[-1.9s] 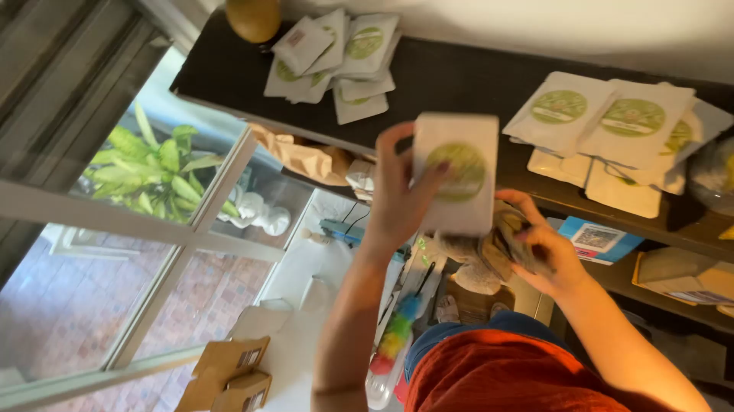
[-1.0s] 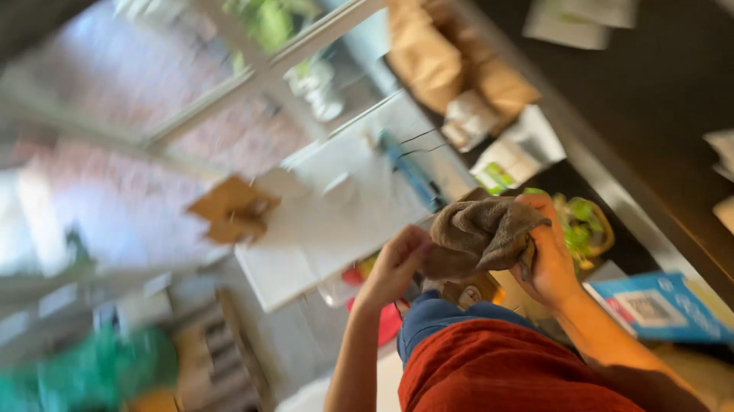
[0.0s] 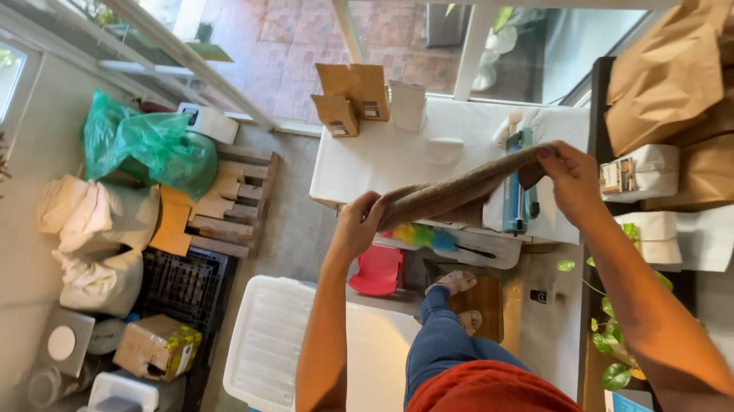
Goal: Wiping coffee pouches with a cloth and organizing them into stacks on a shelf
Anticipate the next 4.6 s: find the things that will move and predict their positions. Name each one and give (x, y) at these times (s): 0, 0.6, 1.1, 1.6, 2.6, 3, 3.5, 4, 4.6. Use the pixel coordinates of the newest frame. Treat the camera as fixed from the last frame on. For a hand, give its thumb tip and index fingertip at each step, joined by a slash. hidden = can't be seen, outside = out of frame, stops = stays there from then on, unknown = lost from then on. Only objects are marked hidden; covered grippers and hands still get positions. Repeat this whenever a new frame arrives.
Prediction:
brown cloth: (464, 192) (455, 171) (453, 264) (443, 182) (599, 246) (718, 285) (723, 322) outside outside
white coffee pouch with green label: outside outside outside outside outside outside outside outside (698, 215)
left hand: (383, 200)/(381, 214) (424, 205)/(431, 197) (455, 242)/(456, 239) (397, 208)/(401, 200) (633, 236)/(632, 219) outside outside outside (661, 196)/(652, 189)
right hand: (540, 151)/(532, 157) (515, 196)/(498, 175) (499, 240)/(496, 246) (517, 206)/(513, 211) (632, 243)/(587, 228) outside outside outside outside

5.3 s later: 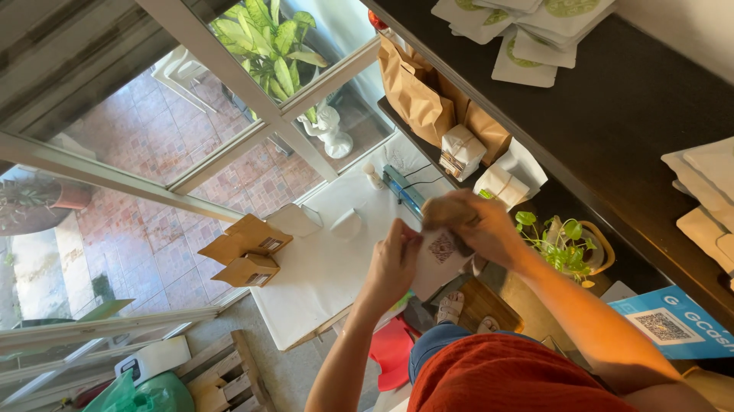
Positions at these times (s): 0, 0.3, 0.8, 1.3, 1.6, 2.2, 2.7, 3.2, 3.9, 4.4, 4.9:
brown cloth: (450, 215) (474, 222) (469, 198) (447, 254) (449, 284) (502, 192) outside outside (642, 215) (503, 140) (463, 165)
white coffee pouch with green label: (438, 256) (441, 246) (434, 189) (428, 230) (389, 226) (470, 268) (676, 134) (729, 132) stops
white coffee pouch with green label: outside outside outside outside outside outside outside outside outside (479, 181) (430, 175)
left hand: (417, 240)/(417, 240) (420, 233)/(417, 229) (469, 245)/(463, 263) (427, 237)/(409, 223) (382, 238)/(370, 216) (471, 293)/(469, 230) (672, 121)/(708, 75) outside outside (485, 171)/(488, 147) (436, 194)/(422, 191)
right hand: (443, 229)/(442, 203) (493, 197)/(490, 184) (454, 188)/(468, 171) (441, 276)/(445, 264) (454, 297)/(444, 309) (502, 196)/(514, 186) outside/(727, 273) (692, 294)/outside (720, 200)/(658, 187) (509, 141)/(516, 127) (455, 156)/(460, 150)

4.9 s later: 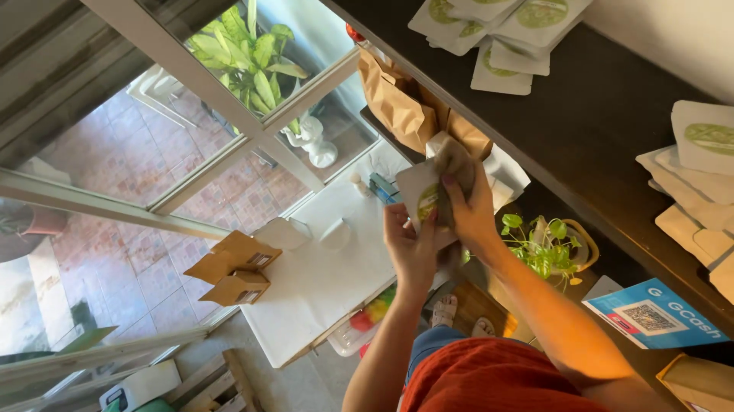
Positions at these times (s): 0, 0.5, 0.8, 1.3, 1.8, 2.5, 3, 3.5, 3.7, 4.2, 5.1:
brown cloth: (455, 183) (447, 205) (450, 192) (485, 220) (468, 175) (646, 222) (672, 259) outside outside (683, 243) (435, 197)
white coffee pouch with green label: (424, 197) (412, 199) (415, 189) (377, 225) (447, 255) (550, 257) (617, 237) (681, 101) (661, 115) stops
white coffee pouch with green label: (541, 15) (541, 15) (541, 15) (541, 15) (541, 15) (541, 15) (541, 15) (541, 15) (541, 15) outside (416, 236)
left hand: (431, 213)/(416, 211) (427, 215)/(403, 224) (431, 218)/(385, 213) (375, 223)/(370, 220) (454, 258)/(428, 229) (549, 286)/(566, 280) (598, 235)/(604, 185) (659, 95)/(653, 94) (582, 18)/(564, 0) outside (412, 235)/(406, 239)
right hand: (447, 174)/(451, 168) (450, 183)/(453, 174) (449, 190)/(457, 186) (483, 230)/(490, 208) (446, 192)/(448, 165) (679, 223)/(599, 210) (660, 251)/(702, 259) outside outside outside/(703, 225) (412, 199)/(419, 190)

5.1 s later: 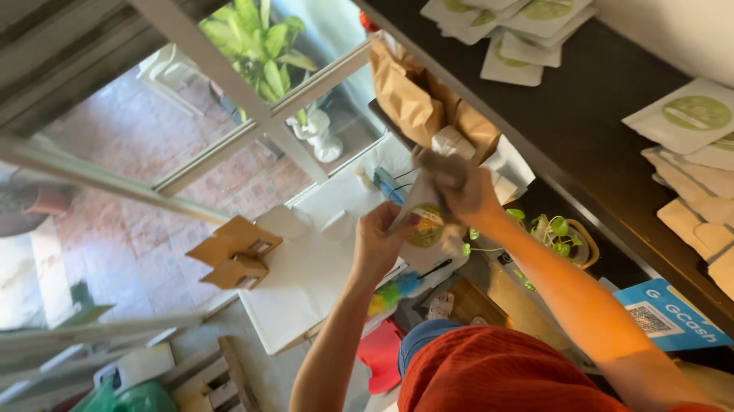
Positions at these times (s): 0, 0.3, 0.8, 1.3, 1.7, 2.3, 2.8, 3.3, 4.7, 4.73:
brown cloth: (444, 181) (462, 175) (448, 194) (449, 291) (532, 243) outside (633, 202) (636, 103) (474, 171) (472, 171)
white coffee pouch with green label: (422, 217) (373, 223) (406, 245) (385, 236) (518, 272) outside outside stops
white coffee pouch with green label: (548, 10) (548, 10) (548, 10) (548, 10) (548, 10) (548, 10) outside (618, 25) (474, 238) (473, 239)
left hand: (418, 218)/(411, 222) (368, 227)/(361, 235) (395, 248)/(385, 249) (378, 226)/(383, 212) (502, 255)/(513, 248) outside (565, 21)/(552, 1) (585, 46)/(599, 39) (485, 207)/(466, 229) (486, 206)/(466, 230)
right hand: (420, 181)/(427, 173) (465, 167)/(469, 150) (443, 169)/(439, 176) (470, 308)/(451, 284) (547, 258)/(538, 221) outside (638, 201)/(667, 177) (710, 74)/(646, 64) (468, 170)/(471, 164) (468, 166)/(469, 161)

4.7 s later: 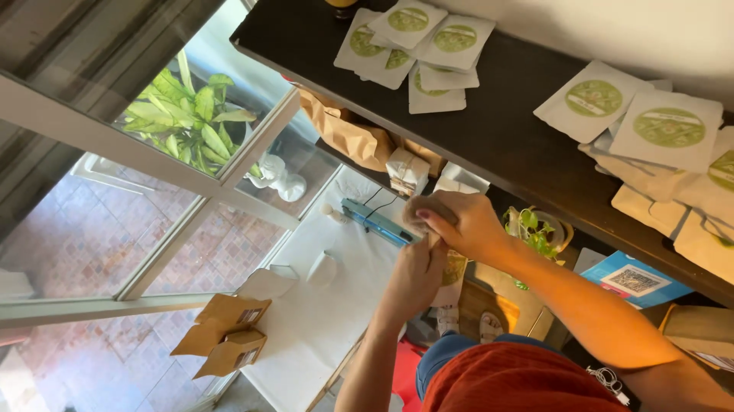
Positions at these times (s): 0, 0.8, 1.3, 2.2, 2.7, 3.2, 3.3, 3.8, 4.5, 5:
brown cloth: (425, 214) (407, 235) (700, 235) (679, 254) (642, 202) (496, 163) (493, 166) (485, 189) outside outside
white coffee pouch with green label: (450, 275) (413, 288) (541, 196) (707, 138) stops
white coffee pouch with green label: (408, 21) (408, 21) (408, 21) (411, 17) (439, 44) (489, 210) (491, 218) (481, 236) (676, 212) (710, 163)
left hand: (450, 243)/(439, 272) (421, 249)/(414, 206) (544, 189)/(518, 145) (396, 18)/(375, 22) (425, 49)/(424, 50) (473, 247)/(449, 184) (499, 282)/(457, 212) (459, 295)/(449, 256) outside (706, 202)/(695, 151)
right hand: (420, 211)/(420, 204) (416, 267)/(406, 223) outside outside (702, 220)/(677, 182) (520, 168)/(493, 155) (522, 167)/(497, 154) (512, 182)/(488, 195) outside outside

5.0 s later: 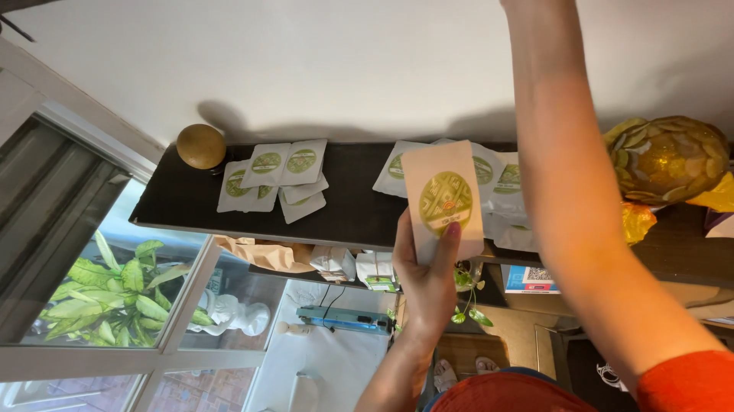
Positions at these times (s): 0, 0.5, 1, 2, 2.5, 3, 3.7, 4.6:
brown cloth: (447, 97) (457, 17) (419, 119) (372, 246) (374, 308) (350, 345) (382, 324) (563, 221)
white coffee pouch with green label: (444, 201) (422, 210) (388, 256) (341, 369) (353, 379) (313, 340) (326, 330) (461, 177)
left hand: (455, 226)/(435, 197) (434, 228)/(419, 203) (402, 260)/(386, 239) (372, 367)/(351, 325) (368, 374)/(352, 343) (324, 352)/(312, 340) (324, 337)/(313, 341) (467, 181)/(454, 164)
right hand: (513, 22)/(522, 22) outside/(508, 6) (484, 28)/(485, 31) (372, 216)/(338, 230) (371, 322)/(355, 294) (378, 361)/(359, 345) (362, 348)/(381, 351) (607, 225)/(597, 226)

